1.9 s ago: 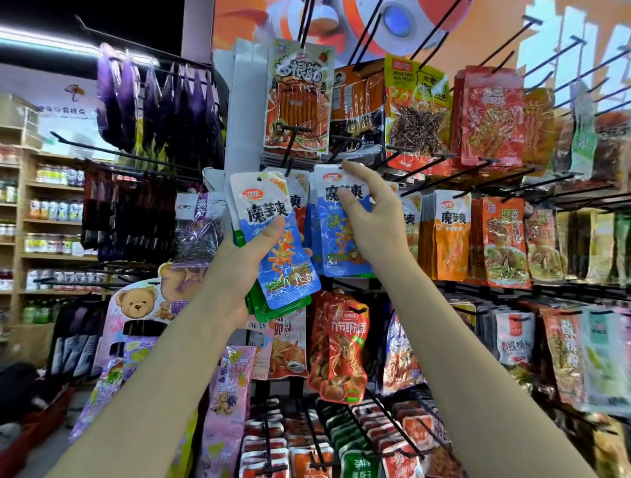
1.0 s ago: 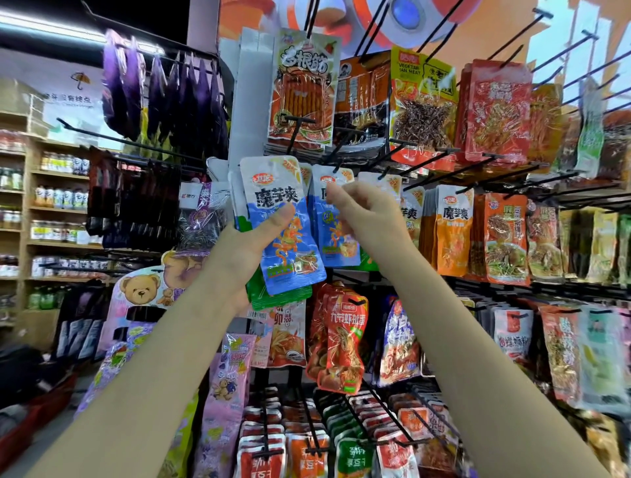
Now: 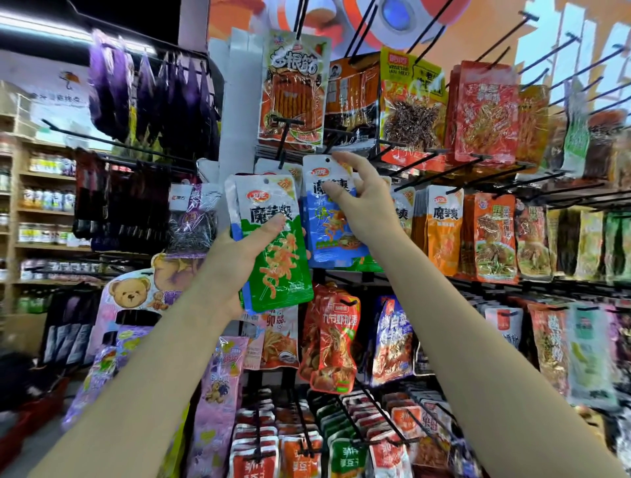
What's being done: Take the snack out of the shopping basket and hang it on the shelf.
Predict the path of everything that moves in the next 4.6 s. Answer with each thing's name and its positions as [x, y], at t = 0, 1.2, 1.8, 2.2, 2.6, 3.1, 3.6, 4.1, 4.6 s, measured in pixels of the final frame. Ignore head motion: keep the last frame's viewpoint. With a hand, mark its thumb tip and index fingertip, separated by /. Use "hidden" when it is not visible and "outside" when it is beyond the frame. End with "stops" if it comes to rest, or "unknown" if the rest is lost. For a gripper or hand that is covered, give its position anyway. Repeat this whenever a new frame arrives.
green konjac snack packet: [273, 242] [347, 232] [399, 214] [398, 215] [403, 224] stops
blue konjac snack packet: hidden [291, 241] [327, 222] [327, 224] [337, 225] [399, 209] [347, 229] [336, 214] [341, 223]
green konjac snack packet: hidden hidden [288, 219] [286, 221] [292, 219] [336, 221] [292, 227] [272, 220] [284, 217]
left hand: [293, 218]/[283, 219] [303, 231]/[308, 227] [338, 210]/[334, 206] [339, 211]/[332, 207] [350, 214]/[342, 210] [359, 195]/[356, 206] [331, 215]/[325, 211] [301, 191]/[281, 206] [312, 186]/[281, 201]
right hand: [325, 179]/[334, 152] [339, 221]/[360, 169] [385, 184]/[383, 165] [377, 187]/[383, 164] [378, 197]/[384, 204] [393, 215]/[410, 208] [338, 203]/[343, 184] [332, 174]/[333, 155] [312, 196]/[326, 196]

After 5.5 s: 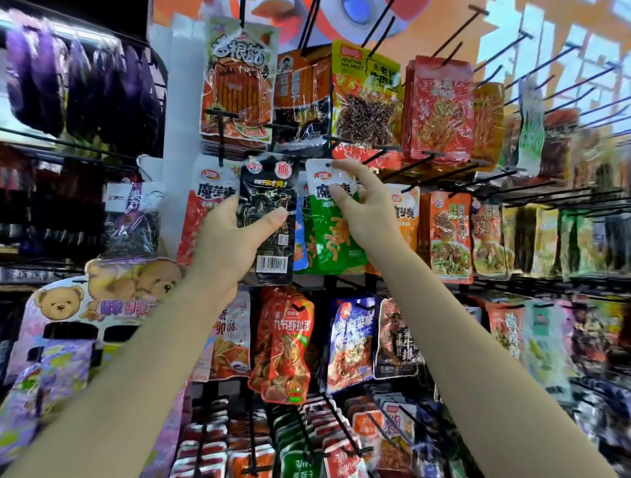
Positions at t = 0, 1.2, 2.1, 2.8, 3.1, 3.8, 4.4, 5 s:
green konjac snack packet: [334, 217] [313, 226] [313, 226] [313, 226] hidden hidden hidden hidden
black snack packet: [268, 219] [448, 246] [493, 235] hidden hidden hidden hidden hidden
left hand: [285, 212]/[276, 204] [456, 240]/[441, 256] [486, 228]/[460, 187] [560, 269]/[543, 236] unknown
right hand: [332, 185]/[332, 164] [459, 213]/[449, 213] [491, 204]/[505, 200] [576, 266]/[567, 256] outside outside outside outside

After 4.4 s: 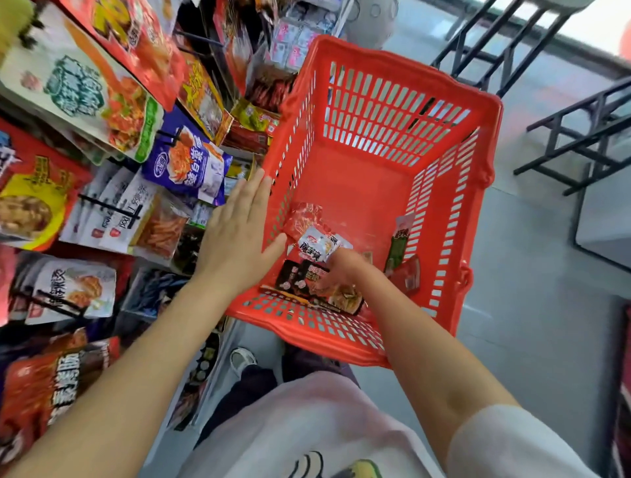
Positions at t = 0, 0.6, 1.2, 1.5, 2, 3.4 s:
bunch of black snack packets: [319, 287] [323, 230] [325, 216] [310, 202] [312, 212] [372, 135]
red konjac snack packet: [314, 233] [314, 233] [314, 233] [314, 233] hidden [288, 199]
left hand: [283, 229]/[260, 172] [273, 241]/[248, 174] [267, 243]/[249, 178] [266, 242]/[248, 177] [265, 241]/[250, 177] [319, 209]/[300, 174]
right hand: [315, 279]/[335, 280] [319, 227]/[336, 217] [319, 221]/[326, 212] [307, 201]/[317, 196] [310, 210]/[316, 204] [378, 121]/[382, 113]

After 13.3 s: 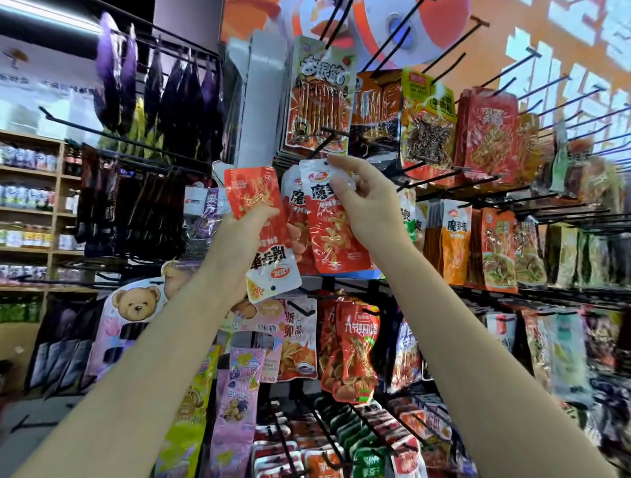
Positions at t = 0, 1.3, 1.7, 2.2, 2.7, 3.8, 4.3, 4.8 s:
red konjac snack packet: [334, 217] [289, 223] [289, 223] [289, 223] [289, 223] hidden hidden hidden
red konjac snack packet: [262, 233] [325, 211] [333, 234] [318, 217] [320, 213] [307, 221] hidden hidden
left hand: [279, 206]/[292, 220] [304, 239]/[299, 224] [318, 197]/[301, 182] [306, 221]/[299, 225] [308, 214]/[300, 217] [310, 231]/[311, 199] [523, 395]/[513, 374] outside
right hand: [338, 175]/[333, 159] [348, 174]/[359, 142] [312, 194]/[319, 187] [325, 176]/[328, 172] [330, 166]/[328, 156] [341, 223]/[347, 202] [554, 404]/[546, 395] outside

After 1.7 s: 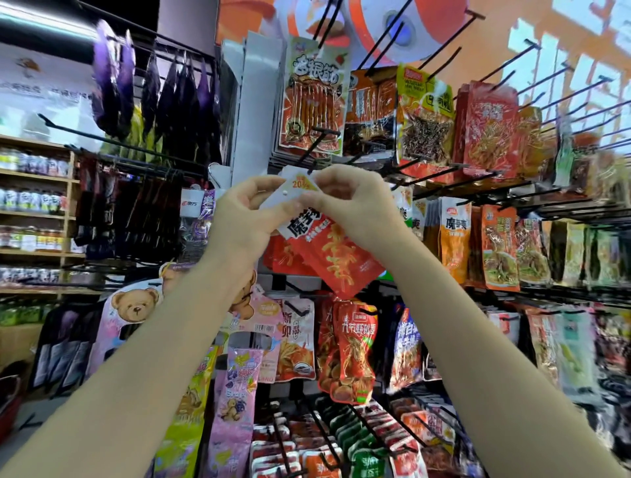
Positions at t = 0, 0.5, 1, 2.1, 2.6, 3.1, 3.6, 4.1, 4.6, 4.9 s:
red konjac snack packet: [323, 235] [310, 217] [312, 213] [301, 222] hidden hidden hidden hidden hidden hidden
left hand: [307, 197]/[290, 183] [298, 221]/[291, 225] [299, 215]/[292, 217] [303, 232]/[305, 200] [521, 396]/[511, 375] outside outside outside outside outside
right hand: [302, 194]/[309, 187] [317, 176]/[319, 172] [321, 166]/[319, 156] [335, 223]/[341, 202] [555, 405]/[547, 397] outside outside outside outside outside

